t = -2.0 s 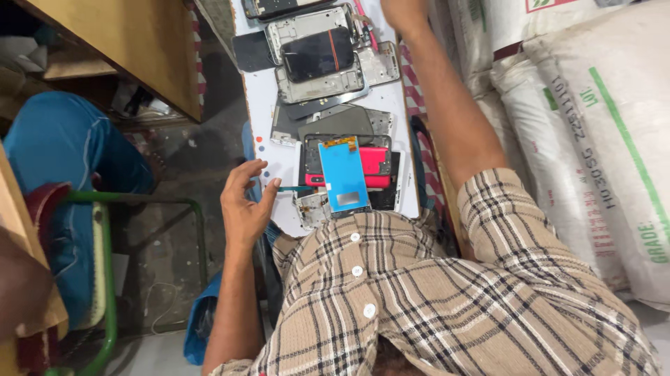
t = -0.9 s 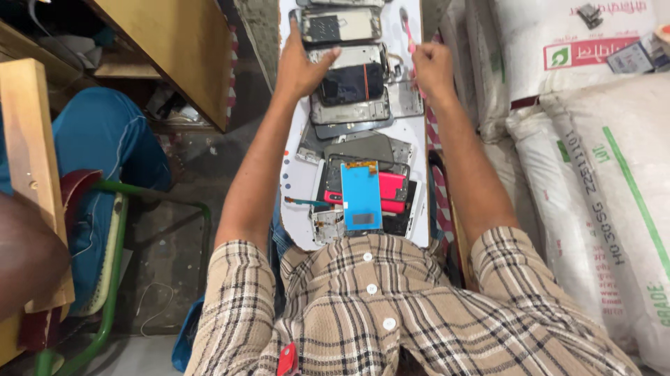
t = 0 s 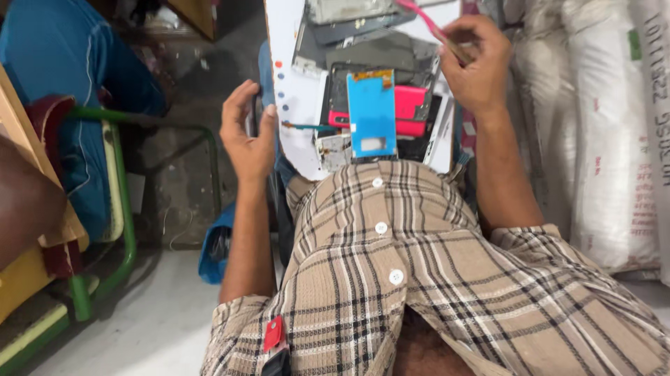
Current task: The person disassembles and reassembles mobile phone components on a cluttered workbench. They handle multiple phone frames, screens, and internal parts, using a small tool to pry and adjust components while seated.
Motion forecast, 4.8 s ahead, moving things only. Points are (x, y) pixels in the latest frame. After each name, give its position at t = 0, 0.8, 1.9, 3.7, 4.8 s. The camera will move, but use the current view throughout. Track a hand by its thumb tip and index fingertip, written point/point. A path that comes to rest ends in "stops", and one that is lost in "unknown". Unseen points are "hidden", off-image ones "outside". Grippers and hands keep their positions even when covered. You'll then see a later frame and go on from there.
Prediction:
pink toothbrush: (431, 27) (438, 76) outside (246, 156) outside
blue LCD panel with orange flex: (372, 114) (376, 120) (374, 129) stops
black phone bezel frame: (406, 79) (404, 98) (396, 87) stops
left hand: (273, 105)/(254, 83) (354, 115)/(330, 69) (354, 67)/(330, 11) unknown
right hand: (442, 46)/(450, 30) (421, 99)/(426, 83) (440, 19)/outside (301, 123)/(278, 128) outside

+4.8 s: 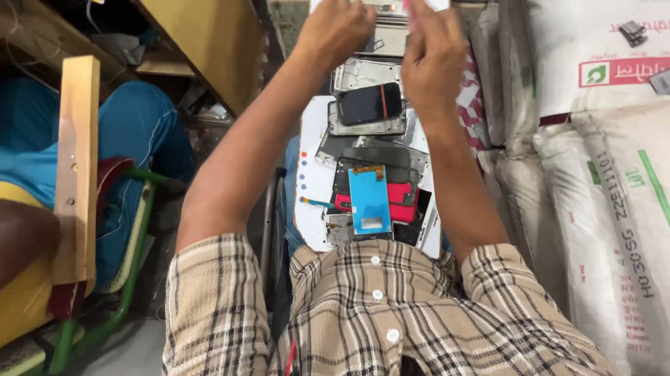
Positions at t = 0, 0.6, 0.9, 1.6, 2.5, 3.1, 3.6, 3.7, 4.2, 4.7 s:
pink toothbrush: (409, 13) (316, 121) (401, 65) (351, 131) stops
silver phone frame with copper patch and black flex cable: hidden (364, 19) (296, 60) (317, 126) (358, 170) (385, 169) (385, 175) (385, 176) (386, 162) (387, 155)
thin metal pry tool: hidden hidden hidden hidden (470, 142) (434, 140) (434, 134) (432, 135) (403, 151) (396, 162)
left hand: (358, 13)/(354, 1) (347, 2)/outside (288, 66)/(286, 49) (291, 142)/(320, 122) (317, 177)/(357, 126) (352, 165)/(397, 154) (355, 171)/(395, 163) (356, 171)/(396, 163) (365, 157)/(392, 158) (362, 156)/(391, 156)
right hand: (409, 39)/(401, 21) (376, 107)/(366, 104) (418, 85)/(414, 82) unknown

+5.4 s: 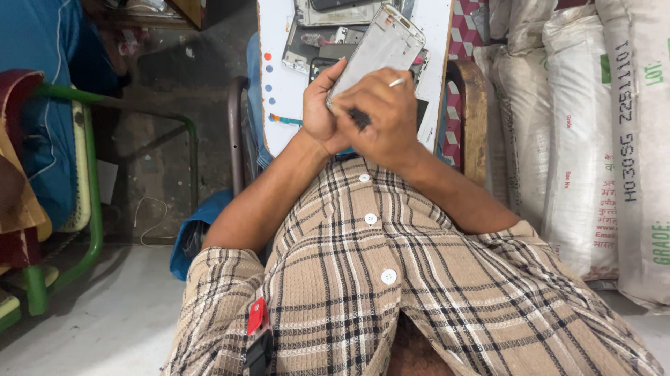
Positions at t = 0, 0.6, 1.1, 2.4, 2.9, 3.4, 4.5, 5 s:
silver phone frame with copper patch and black flex cable: (377, 61) (367, 89) (371, 96) (334, 66) (300, 82) (335, 56) (367, 80) (387, 117)
thin metal pry tool: (368, 92) (421, 20) (427, 20) (397, 21) hidden hidden hidden hidden
left hand: (341, 62)/(381, 66) (339, 78)/(378, 70) (341, 83)/(377, 71) (315, 72)/(335, 20) (301, 81)/(283, 42) (335, 66)/(308, 18) (365, 93)/(355, 41) (376, 131)/(382, 78)
right hand: (340, 101)/(346, 98) (386, 27)/(394, 26) (384, 32)/(391, 30) (421, 40)/(422, 29) unknown

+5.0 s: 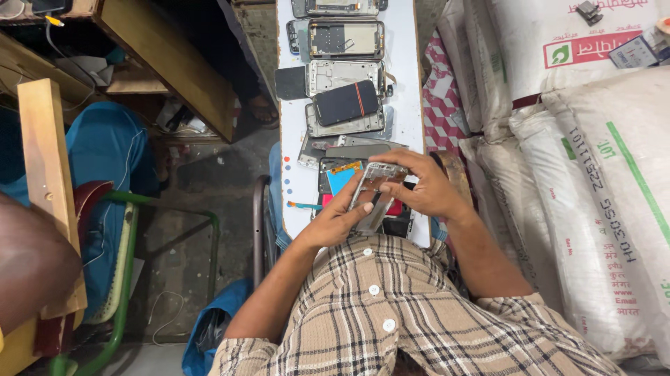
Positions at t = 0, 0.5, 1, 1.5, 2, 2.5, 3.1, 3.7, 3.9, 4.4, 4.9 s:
left hand: (369, 207)/(370, 167) (360, 222)/(379, 178) (351, 199)/(362, 184) (356, 199)/(364, 185) (356, 197)/(364, 185) (357, 199)/(365, 188) (357, 199)/(365, 188) (358, 196)/(367, 186) (353, 197)/(362, 184) (358, 202)/(362, 185) (359, 195)/(364, 184)
right hand: (383, 188)/(376, 161) (395, 178)/(393, 163) (395, 181)/(394, 159) (392, 187)/(389, 175) (392, 188)/(389, 177) (391, 188)/(390, 180) (391, 189)/(392, 182) (393, 186)/(395, 184) (390, 187)/(387, 175) (392, 186)/(389, 180) (390, 185)/(390, 181)

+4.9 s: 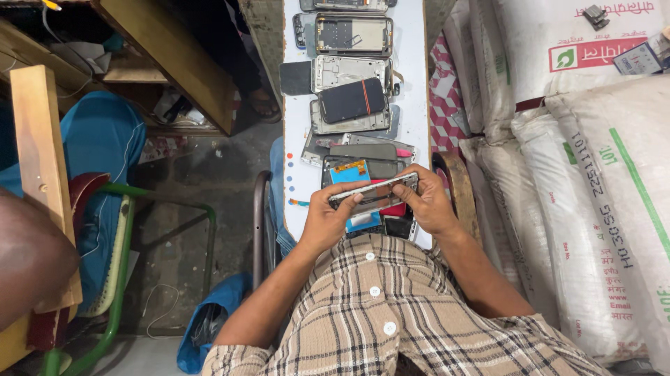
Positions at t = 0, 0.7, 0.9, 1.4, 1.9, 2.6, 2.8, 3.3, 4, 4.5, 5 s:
silver phone frame with copper patch and black flex cable: (374, 194) (371, 181) (370, 181) (368, 179) (366, 179) (364, 179) (361, 174) (370, 173) (365, 180) stops
left hand: (364, 196)/(368, 185) (353, 196)/(352, 169) (351, 195)/(349, 171) (348, 194)/(345, 171) (347, 193)/(345, 171) (346, 194)/(343, 171) (344, 193)/(338, 170) (360, 213)/(339, 163) (354, 213)/(344, 166) (358, 214)/(346, 167) (361, 215)/(348, 170)
right hand: (394, 187)/(394, 182) (400, 181)/(395, 162) (397, 182)/(394, 161) (402, 186)/(394, 159) (402, 183)/(392, 161) (406, 175)/(391, 158) (409, 174)/(396, 155) (413, 170)/(404, 158) (402, 177)/(394, 157) (405, 173)/(395, 156) (407, 171)/(396, 159)

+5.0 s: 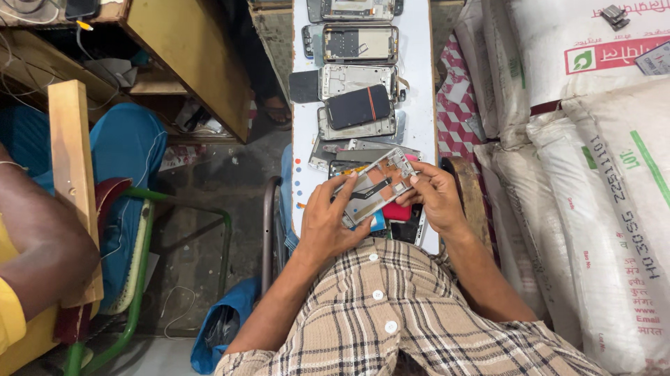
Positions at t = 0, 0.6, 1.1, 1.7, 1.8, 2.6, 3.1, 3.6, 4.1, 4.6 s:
silver phone frame with copper patch and black flex cable: (375, 187) (372, 188) (372, 188) (372, 189) (373, 189) (373, 201) stops
left hand: (367, 219)/(354, 176) (367, 219)/(354, 175) (368, 220)/(354, 177) (369, 221)/(354, 178) (369, 221)/(354, 178) (357, 203)/(355, 175) (361, 202)/(365, 195) stops
right hand: (414, 177)/(403, 165) (414, 177)/(402, 165) (413, 177)/(401, 167) (411, 179)/(402, 166) (409, 179)/(401, 166) (398, 197)/(397, 187) (389, 204)/(392, 196) (393, 203)/(395, 195) (392, 199)/(392, 195) (391, 197)/(392, 194)

